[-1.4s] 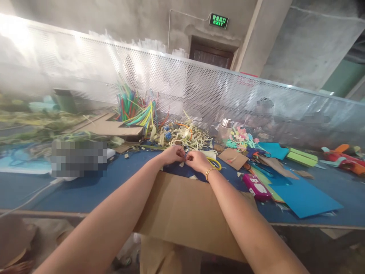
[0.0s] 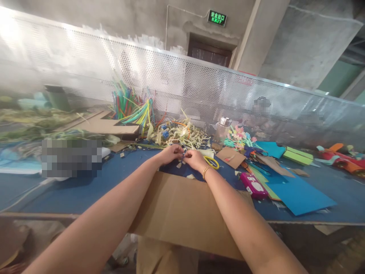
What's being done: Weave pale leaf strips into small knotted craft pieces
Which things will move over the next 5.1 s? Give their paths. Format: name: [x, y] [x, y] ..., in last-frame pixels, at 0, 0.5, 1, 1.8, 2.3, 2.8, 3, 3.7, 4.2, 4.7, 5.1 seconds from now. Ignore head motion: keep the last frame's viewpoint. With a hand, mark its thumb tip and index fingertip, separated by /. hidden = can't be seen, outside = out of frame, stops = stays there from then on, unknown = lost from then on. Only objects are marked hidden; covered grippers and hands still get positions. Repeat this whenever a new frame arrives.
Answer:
left hand: [185, 157]/[183, 153] [184, 162]/[183, 154] [181, 161]/[182, 155] [179, 162]/[178, 161] [186, 160]/[182, 159] [185, 160]/[182, 159] [185, 161]/[183, 161] [185, 162]/[181, 158] [184, 161]/[182, 159] [183, 158]/[184, 156] [182, 157]/[181, 156]
right hand: [183, 160]/[184, 159] [182, 156]/[185, 161] [185, 152]/[186, 156] [186, 152]/[186, 153] [187, 156]/[188, 157] [183, 154]/[185, 154] [183, 153]/[184, 153] [185, 161]/[185, 161] [186, 159]/[185, 157] [184, 159]/[184, 158] [186, 156]/[185, 157]

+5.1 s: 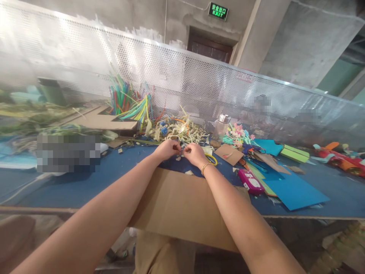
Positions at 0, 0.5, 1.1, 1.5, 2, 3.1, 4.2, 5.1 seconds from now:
pale woven leaf-strip piece: [181, 151] [184, 152] [180, 145] [183, 143] [182, 145] stops
left hand: [181, 154]/[180, 152] [179, 154]/[178, 153] [182, 145]/[179, 144] [182, 138]/[179, 140] [185, 142]/[184, 143] [186, 146]/[186, 143] [185, 145]/[185, 144] [186, 145]/[184, 146]
right hand: [184, 153]/[184, 154] [191, 152]/[191, 153] [180, 152]/[183, 149] [188, 142]/[189, 143] [186, 143]/[184, 141] [189, 141]/[189, 142] [188, 140]/[187, 140] [189, 145]/[190, 145]

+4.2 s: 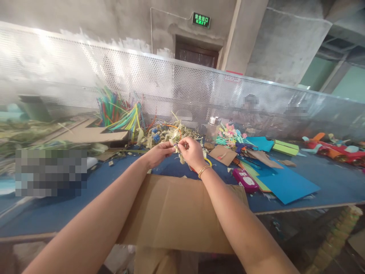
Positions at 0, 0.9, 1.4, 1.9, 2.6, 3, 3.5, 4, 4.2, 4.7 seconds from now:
pale woven leaf-strip piece: [177, 149] [176, 152] [176, 152] [175, 150] [176, 148] [174, 149] [172, 149] [170, 147] [167, 148] [165, 144]
orange and yellow scissors: [205, 163] [205, 163] [205, 163] [205, 163] [205, 163] [205, 163] [205, 163] [199, 164] [198, 147] [207, 136]
left hand: [177, 151]/[176, 149] [177, 151]/[176, 151] [178, 152]/[178, 149] [177, 151]/[177, 147] [176, 150]/[176, 149] [175, 149]/[175, 148] [174, 150]/[173, 148] [172, 148]/[169, 146] [168, 145]/[166, 143] [166, 142]/[164, 139]
right hand: [180, 145]/[179, 146] [181, 150]/[182, 149] [181, 151]/[182, 147] [179, 150]/[181, 150] [180, 149]/[182, 152] [180, 148]/[182, 151] [185, 147]/[186, 149] [196, 164]/[196, 158] [198, 150]/[200, 145] [203, 143]/[204, 144]

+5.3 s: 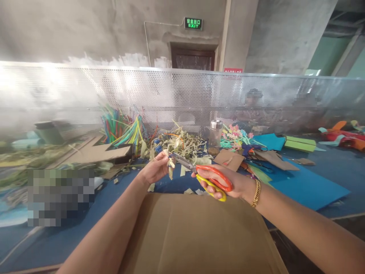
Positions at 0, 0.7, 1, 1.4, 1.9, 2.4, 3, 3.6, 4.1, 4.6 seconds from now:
pale woven leaf-strip piece: [170, 161] [170, 163] [170, 162] [171, 160] [171, 152] [173, 158] [176, 162] [162, 157] [165, 160] [165, 160]
orange and yellow scissors: [202, 173] [198, 174] [198, 174] [199, 161] [177, 157] [177, 156] [180, 160] [188, 167] [187, 169] [187, 170]
left hand: [169, 159]/[168, 155] [171, 161]/[169, 157] [171, 160]/[169, 156] [172, 156]/[171, 154] [171, 155]/[168, 152] [171, 155]/[171, 155] [175, 156]/[174, 157] [165, 152]/[164, 152] [169, 156]/[169, 157] [169, 157]/[169, 157]
right hand: [197, 172]/[197, 179] [193, 171]/[196, 178] [193, 173]/[197, 178] [189, 162]/[195, 155] [171, 156]/[179, 149] [172, 157]/[181, 150] [174, 157]/[182, 150] [185, 170]/[186, 162] [183, 171]/[185, 171] [183, 173]/[185, 172]

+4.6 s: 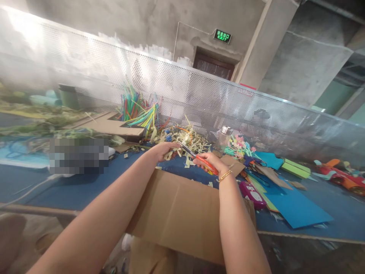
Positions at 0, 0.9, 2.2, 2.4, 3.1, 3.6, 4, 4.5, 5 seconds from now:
pale woven leaf-strip piece: [176, 149] [186, 152] [174, 139] [174, 143] [175, 140] stops
orange and yellow scissors: [200, 160] [196, 153] [195, 156] stops
left hand: [180, 147]/[180, 147] [187, 150]/[185, 145] [176, 137]/[172, 136] [178, 138]/[173, 138] [178, 138]/[172, 141] [180, 140]/[173, 142] stops
right hand: [192, 163]/[193, 164] [188, 151]/[194, 147] [190, 154]/[191, 158] [188, 152]/[190, 156] [187, 148]/[187, 156] [186, 148]/[186, 157] [187, 148]/[187, 156] stops

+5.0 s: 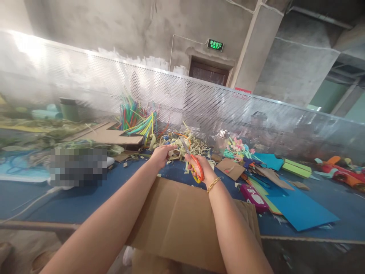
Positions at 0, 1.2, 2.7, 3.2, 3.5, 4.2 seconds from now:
pale woven leaf-strip piece: [176, 148] [189, 154] [188, 152] [172, 145] [176, 149] [177, 150]
orange and yellow scissors: [192, 161] [198, 156] [202, 152] [188, 164] stops
left hand: [179, 147]/[173, 147] [187, 154]/[186, 154] [188, 149]/[184, 150] [177, 145]/[176, 144] [181, 149]/[179, 148] [182, 149]/[179, 149]
right hand: [186, 154]/[188, 160] [191, 153]/[195, 149] [196, 147]/[201, 146] [181, 159]/[183, 165] [182, 156]/[183, 163] [179, 156]/[182, 163]

